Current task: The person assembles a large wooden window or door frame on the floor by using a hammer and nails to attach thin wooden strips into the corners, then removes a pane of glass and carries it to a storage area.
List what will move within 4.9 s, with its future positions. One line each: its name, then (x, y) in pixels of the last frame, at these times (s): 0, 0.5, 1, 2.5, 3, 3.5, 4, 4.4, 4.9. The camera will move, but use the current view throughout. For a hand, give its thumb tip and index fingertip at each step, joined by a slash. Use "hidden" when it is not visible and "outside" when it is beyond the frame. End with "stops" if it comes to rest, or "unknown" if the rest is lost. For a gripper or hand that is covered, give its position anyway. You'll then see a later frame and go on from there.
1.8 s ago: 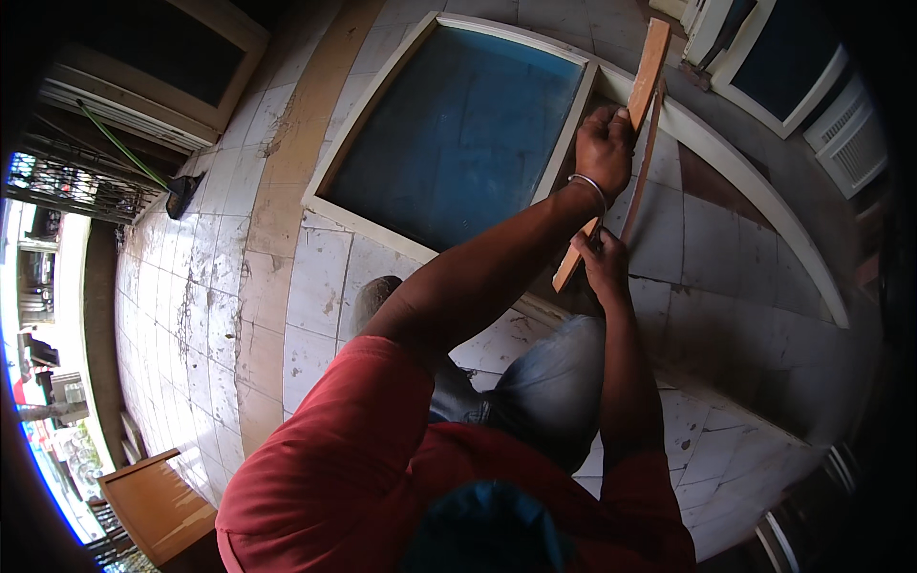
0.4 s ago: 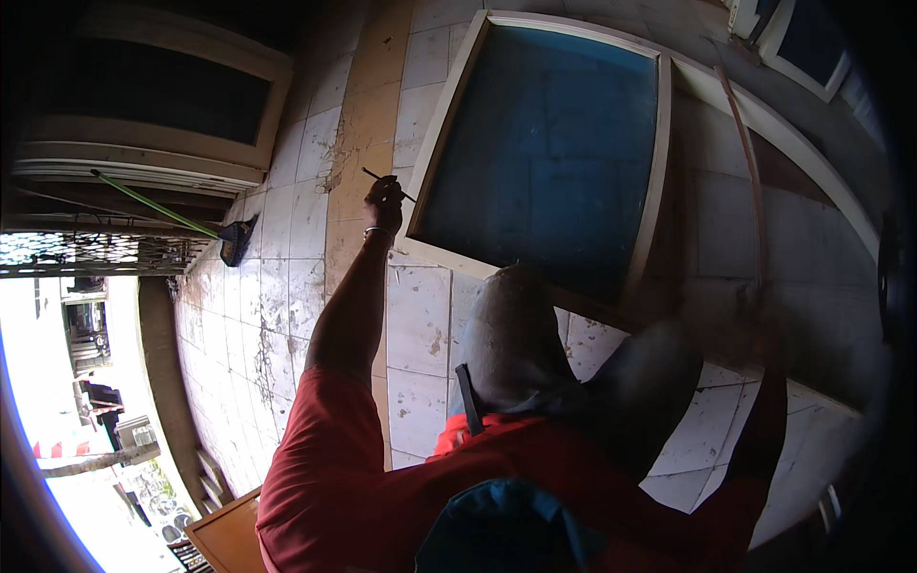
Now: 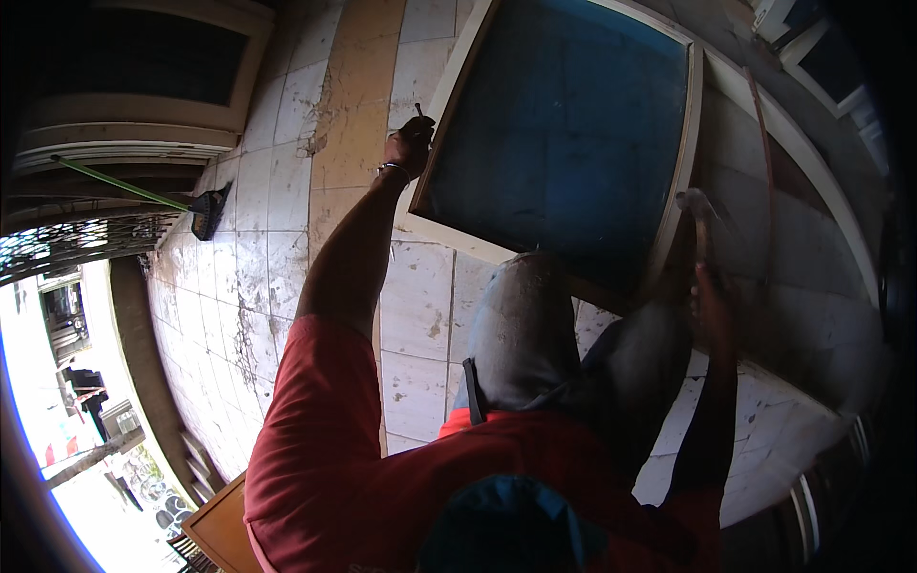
claw hammer with wooden handle: (702, 241) (522, 158) (503, 143) (607, 183) (678, 222) hidden hidden hidden hidden
thin metal chisel: (420, 117) (426, 110) (447, 120) (403, 109) (382, 115) (402, 139) (403, 138) (395, 141) (411, 133)
long cream-painted wooden strip: (450, 103) (450, 103) (450, 103) (457, 97) (435, 86) (447, 95) (454, 106) (453, 101) (461, 95)
left hand: (424, 132)/(427, 125) (431, 122)/(431, 117) (447, 130)/(444, 124) (416, 125)/(410, 124) (413, 124)/(408, 135) (419, 146)/(419, 144) (426, 145)/(424, 148) (421, 146)/(418, 143) (429, 139)/(427, 137)
right hand: (697, 267)/(695, 271) (529, 186)/(532, 206) (490, 172)/(500, 180) (598, 208)/(594, 221) (669, 238)/(680, 237) (568, 203)/(581, 186) (422, 193)/(446, 194) (428, 193)/(444, 182) (429, 197)/(451, 184)

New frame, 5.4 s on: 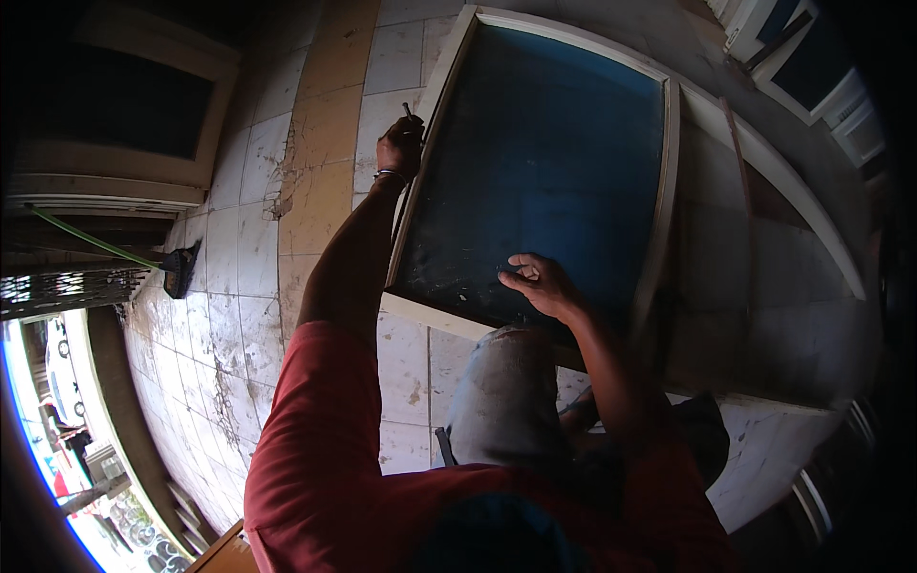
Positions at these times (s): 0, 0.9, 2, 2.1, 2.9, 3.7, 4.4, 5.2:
thin metal chisel: (408, 116) (373, 158) (370, 254) (359, 256) (340, 239) (393, 379) (410, 511) (624, 472)
orange-brown wooden strip: (744, 186) (744, 186) (744, 186) (744, 186) (730, 180) (763, 311) (802, 456) (852, 270)
dark reddish wooden strip: (747, 196) (747, 196) (747, 196) (747, 196) (742, 193) (787, 329) hidden hidden
long cream-painted wooden strip: (423, 150) (518, 160) (677, 214) (676, 215) (746, 182) (757, 273) (785, 458) (877, 255)
left hand: (419, 127)/(419, 122) (370, 178)/(369, 170) (379, 271)/(375, 258) (376, 270)/(372, 257) (359, 261)/(353, 245) (392, 398)/(391, 393) (405, 539)/(411, 535) (634, 485)/(625, 479)
right hand: (501, 276)/(513, 261) (519, 240)/(535, 224) (649, 308)/(657, 299) (655, 307)/(663, 297) (725, 277)/(735, 274) (734, 407)/(735, 404) (751, 511)/(746, 511) (845, 345)/(847, 339)

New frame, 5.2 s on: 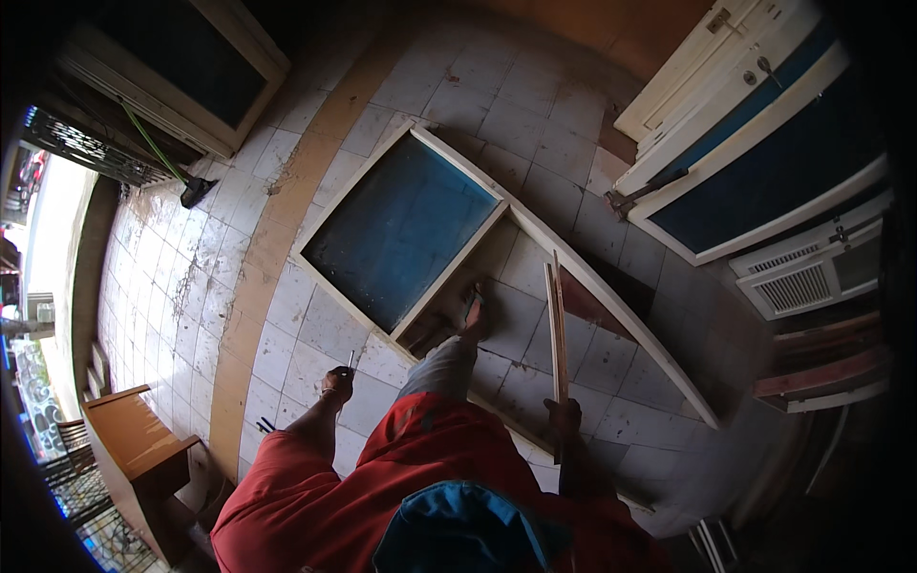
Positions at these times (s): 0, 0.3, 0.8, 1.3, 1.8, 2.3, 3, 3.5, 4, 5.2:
claw hammer with wooden handle: (430, 332) (430, 332) (430, 332) (430, 332) (437, 341) (463, 198) (525, 187) (520, 186) (498, 178) (523, 183)
thin metal chisel: (350, 364) (401, 270) (412, 325) (425, 338) (435, 349) (451, 278) (473, 183) (478, 183) (476, 179) (487, 172)
orange-brown wooden strip: (555, 351) (577, 284) (566, 202) (554, 186) (557, 192) (547, 184) stops
dark reddish wooden strip: (559, 355) (576, 257) (547, 179) (529, 184) (508, 179) stops
long cream-painted wooden strip: (563, 344) (572, 231) (536, 170) (519, 176) (514, 166) stops
left hand: (351, 372)/(351, 372) (403, 282)/(404, 283) (421, 323)/(416, 333) (432, 352)/(424, 347) (440, 353)/(434, 358) (470, 220)/(461, 214) (472, 177)/(471, 182) (477, 177)/(476, 176) (481, 179)/(480, 179) (488, 174)/(485, 175)
right hand: (546, 402)/(562, 406) (581, 328)/(600, 331) (575, 237)/(596, 231) (568, 221)/(579, 212) (565, 199)/(572, 191) (480, 196)/(468, 202) (519, 196)/(527, 195) (515, 195)/(522, 191) (499, 184)/(499, 168) (523, 187)/(524, 176)

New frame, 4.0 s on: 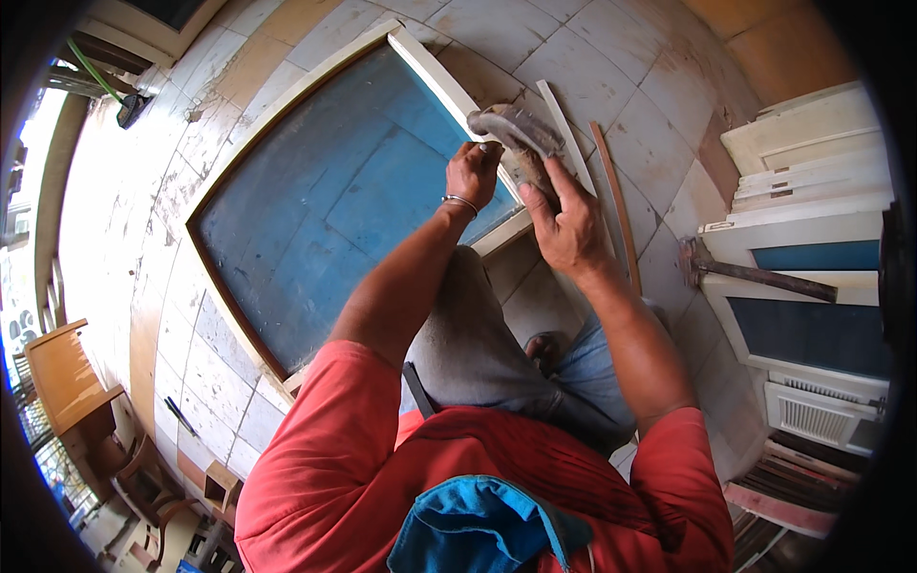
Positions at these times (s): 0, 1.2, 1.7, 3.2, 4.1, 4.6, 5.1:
claw hammer with wooden handle: (532, 166) (580, 189) (590, 172) (656, 195) (661, 254) stops
thin metal chisel: (484, 148) (513, 137) (487, 133) (504, 109) (530, 179) (449, 159) (274, 376)
orange-brown wooden strip: (619, 205) (619, 205) (619, 205) (619, 205) (619, 205) (619, 192) (559, 180)
dark reddish wooden strip: (556, 175) (556, 175) (556, 175) (556, 175) (556, 175) (556, 175) (583, 189)
long cream-painted wooden strip: (579, 160) (579, 160) (579, 160) (579, 160) (579, 160) (618, 207) (573, 180)
short cream-painted wooden strip: (451, 112) (451, 112) (451, 112) (451, 112) (503, 154) (594, 157) (556, 171)
left hand: (496, 150)/(493, 149) (514, 143)/(507, 143) (499, 143)/(496, 141) (493, 130)/(495, 118) (511, 176)/(536, 166) (455, 178)/(442, 140) (292, 370)/(281, 371)
right hand: (530, 186)/(541, 144) (583, 199)/(590, 175) (591, 184)/(599, 170) (653, 192)/(653, 189) (643, 205)/(630, 204) (607, 232)/(613, 207) (586, 257)/(602, 232)

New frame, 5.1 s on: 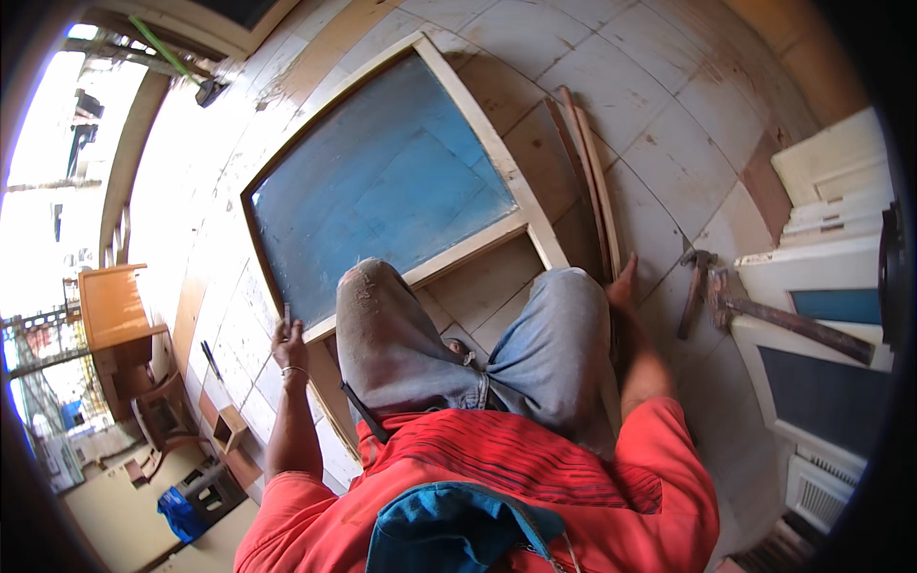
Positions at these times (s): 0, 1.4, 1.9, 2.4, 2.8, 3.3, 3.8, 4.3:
orange-brown wooden strip: (598, 193) outside outside outside outside outside outside outside
dark reddish wooden strip: (582, 193) outside outside outside outside outside outside outside
long cream-painted wooden strip: (605, 193) outside outside outside outside outside outside outside
short cream-painted wooden strip: (593, 183) outside outside outside outside outside outside outside
right hand: (615, 278)/(635, 255) outside outside outside outside outside outside outside

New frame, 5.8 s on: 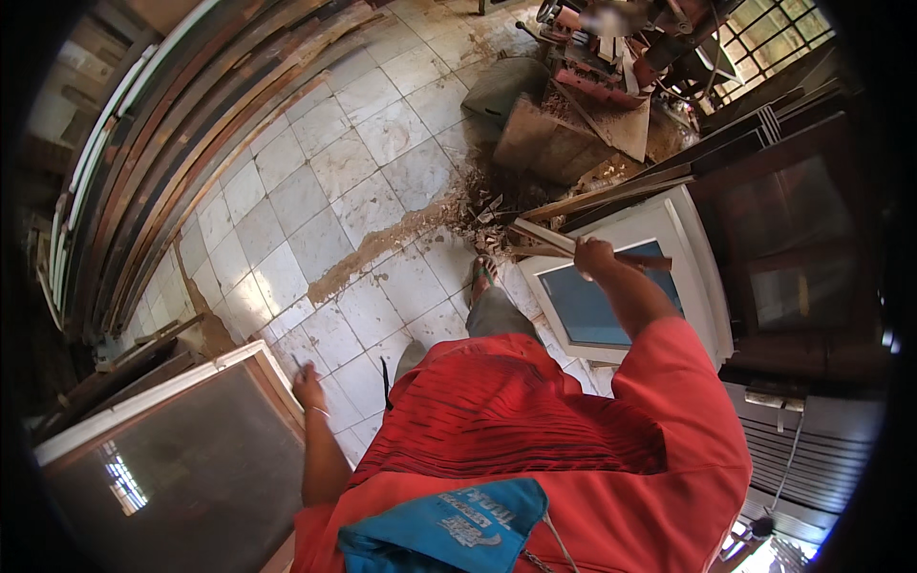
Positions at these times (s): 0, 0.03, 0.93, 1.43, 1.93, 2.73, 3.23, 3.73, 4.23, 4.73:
thin metal chisel: (298, 365) (299, 362) (344, 261) (379, 217) (537, 309) (572, 449) (633, 549) (645, 513) (707, 524) (706, 527)
orange-brown wooden strip: (587, 249) (590, 243) (624, 195) hidden hidden hidden hidden hidden hidden hidden
dark reddish wooden strip: (585, 256) (587, 250) (620, 192) hidden hidden hidden hidden hidden hidden hidden
long cream-painted wooden strip: (580, 248) (583, 244) (617, 202) hidden hidden hidden hidden hidden hidden hidden
short cream-painted wooden strip: (577, 254) (580, 249) (626, 201) hidden hidden hidden hidden hidden hidden hidden
left hand: (313, 359)/(317, 366) (322, 363)/(325, 371) (347, 270)/(351, 271) (373, 223)/(376, 220) (532, 308)/(532, 305) (573, 451)/(574, 445) (630, 552)/(629, 546) (643, 516)/(641, 513) (704, 526)/(703, 523) (702, 530)/(704, 527)
right hand: (588, 268)/(590, 245) (588, 258)/(589, 237) (570, 243)/(572, 240) (502, 396)/(505, 404) (404, 455)/(400, 457) (456, 530)/(451, 527) (496, 562)/(492, 559) outside outside outside

